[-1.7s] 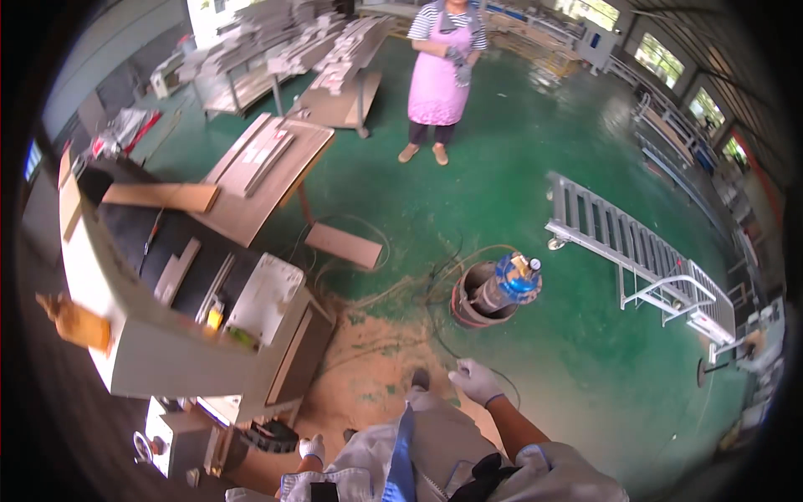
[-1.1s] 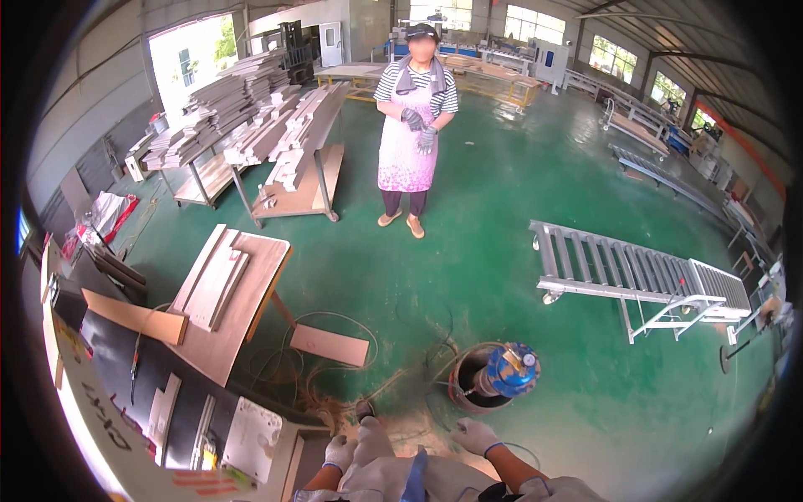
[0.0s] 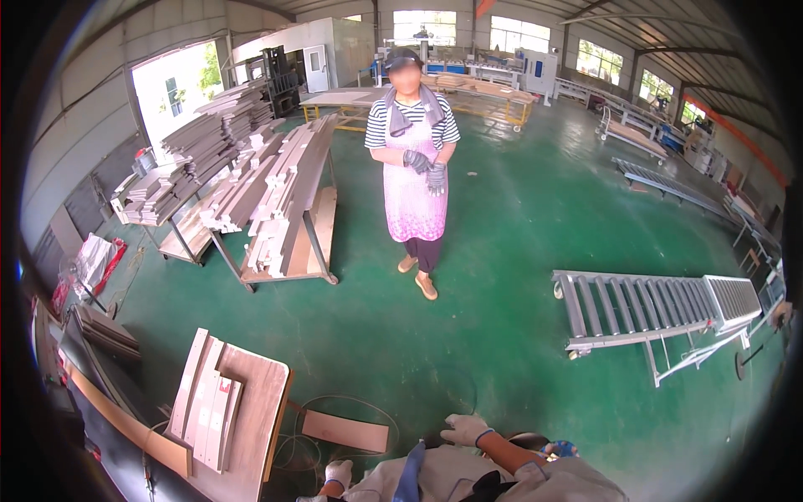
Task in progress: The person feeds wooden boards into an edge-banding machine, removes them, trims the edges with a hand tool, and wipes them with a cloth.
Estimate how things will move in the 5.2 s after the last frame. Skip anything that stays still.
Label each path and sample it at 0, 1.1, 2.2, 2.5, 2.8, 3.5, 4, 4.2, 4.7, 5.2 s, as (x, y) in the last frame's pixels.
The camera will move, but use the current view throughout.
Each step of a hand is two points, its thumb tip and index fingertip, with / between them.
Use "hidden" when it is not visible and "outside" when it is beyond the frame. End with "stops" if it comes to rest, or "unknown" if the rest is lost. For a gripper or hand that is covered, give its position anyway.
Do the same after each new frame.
right hand: (443, 433)/(451, 422) (457, 423)/(466, 417) stops

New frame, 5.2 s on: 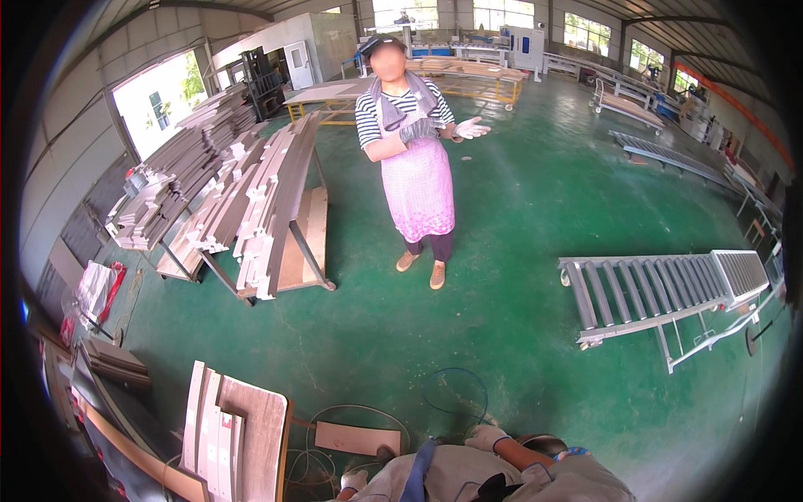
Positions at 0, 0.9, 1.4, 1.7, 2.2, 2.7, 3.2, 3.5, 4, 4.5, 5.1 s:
left hand: (369, 475)/(367, 475) (363, 466)/(364, 471) (336, 420)/(337, 421) (310, 366)/(310, 372) (257, 326)/(257, 333) (209, 362)/(209, 373) (195, 388)/(196, 397) (186, 392)/(191, 402) (154, 462)/(158, 481) unknown

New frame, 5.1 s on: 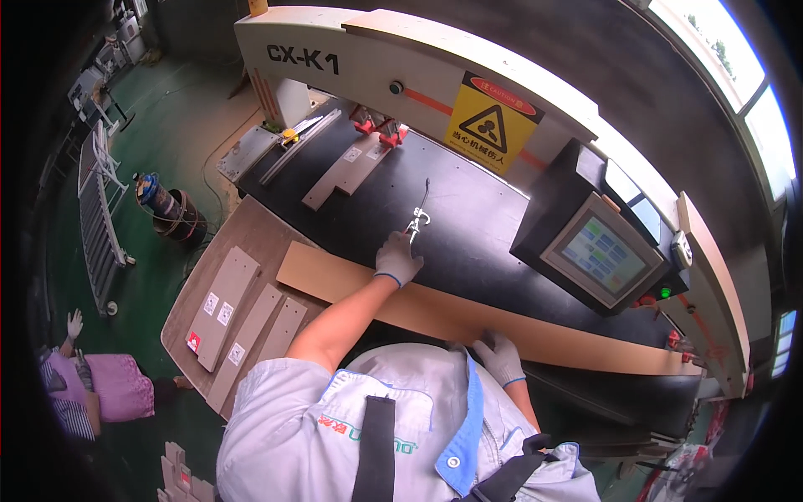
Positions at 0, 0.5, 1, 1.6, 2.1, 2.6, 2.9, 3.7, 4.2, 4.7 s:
air blow gun with long black nozzle: (415, 223) (427, 261) (438, 277) (442, 281) (442, 285) (425, 275) (425, 276) (422, 284) (427, 302) (430, 298)
pair of uneven-length beige boards with red-green sticker: (349, 169) (349, 169) (349, 169) (349, 169) (349, 169) (349, 169) (349, 169) (349, 169) (352, 169) (323, 183)
left hand: (416, 253)/(406, 243) (420, 290)/(417, 287) (329, 355)/(310, 343) (282, 378)/(254, 367) (281, 379)/(253, 367) (280, 375)/(253, 364) (280, 375)/(253, 364) (303, 322)/(274, 304) (372, 187)/(345, 164) (332, 200)/(313, 176)
right hand: (477, 345)/(485, 332) (459, 315)/(455, 308) (427, 270)/(419, 281) (429, 276)/(421, 288) (428, 278)/(419, 293) (412, 280)/(413, 297) (414, 280)/(414, 300) (408, 284)/(408, 303) (415, 299)/(410, 316) (415, 295)/(410, 314)

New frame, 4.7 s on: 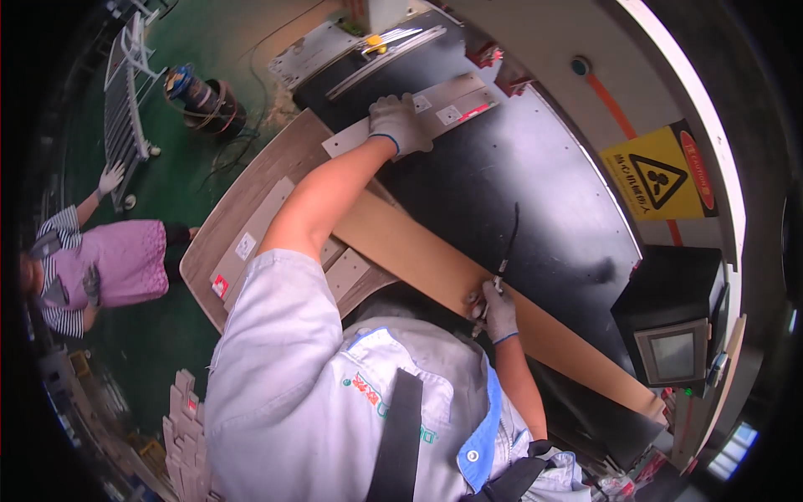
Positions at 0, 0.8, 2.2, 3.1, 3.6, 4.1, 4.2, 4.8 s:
air blow gun with long black nozzle: (497, 284) (496, 277) (495, 271) (502, 290) (506, 285) (543, 224) (541, 226) (542, 195)
pair of uneven-length beige boards with red-green sticker: (414, 120) (253, 263) (258, 258) stops
pair of long beige drilled boards with white labels: (341, 266) (341, 266) (323, 304) (449, 122) (451, 128) (447, 126) stops
left hand: (421, 145)/(402, 106) (286, 306)/(261, 274) (339, 342)/(300, 306) (477, 124)/(463, 88) (465, 131)/(448, 100) stops
right hand: (487, 282)/(476, 300) (487, 275)/(485, 283) (486, 276)/(485, 279) (493, 291)/(480, 301) (497, 294)/(486, 301) (522, 226)/(522, 226) (520, 227)/(523, 226) (517, 204)/(514, 205)

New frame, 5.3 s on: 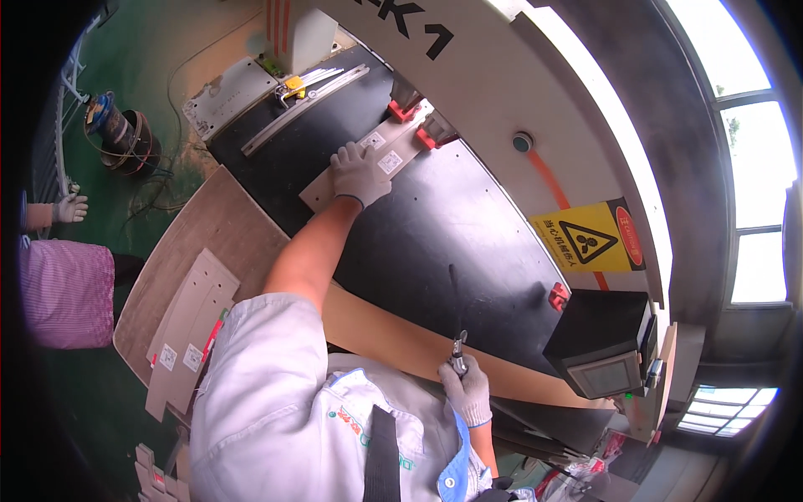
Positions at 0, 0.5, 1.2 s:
air blow gun with long black nozzle: (458, 355) (462, 395) (455, 346)
left hand: (384, 180)/(369, 147) (373, 223)/(349, 189) (232, 378)/(238, 378)
right hand: (444, 367)/(452, 361) (452, 400)/(454, 402) (447, 349)/(443, 360)

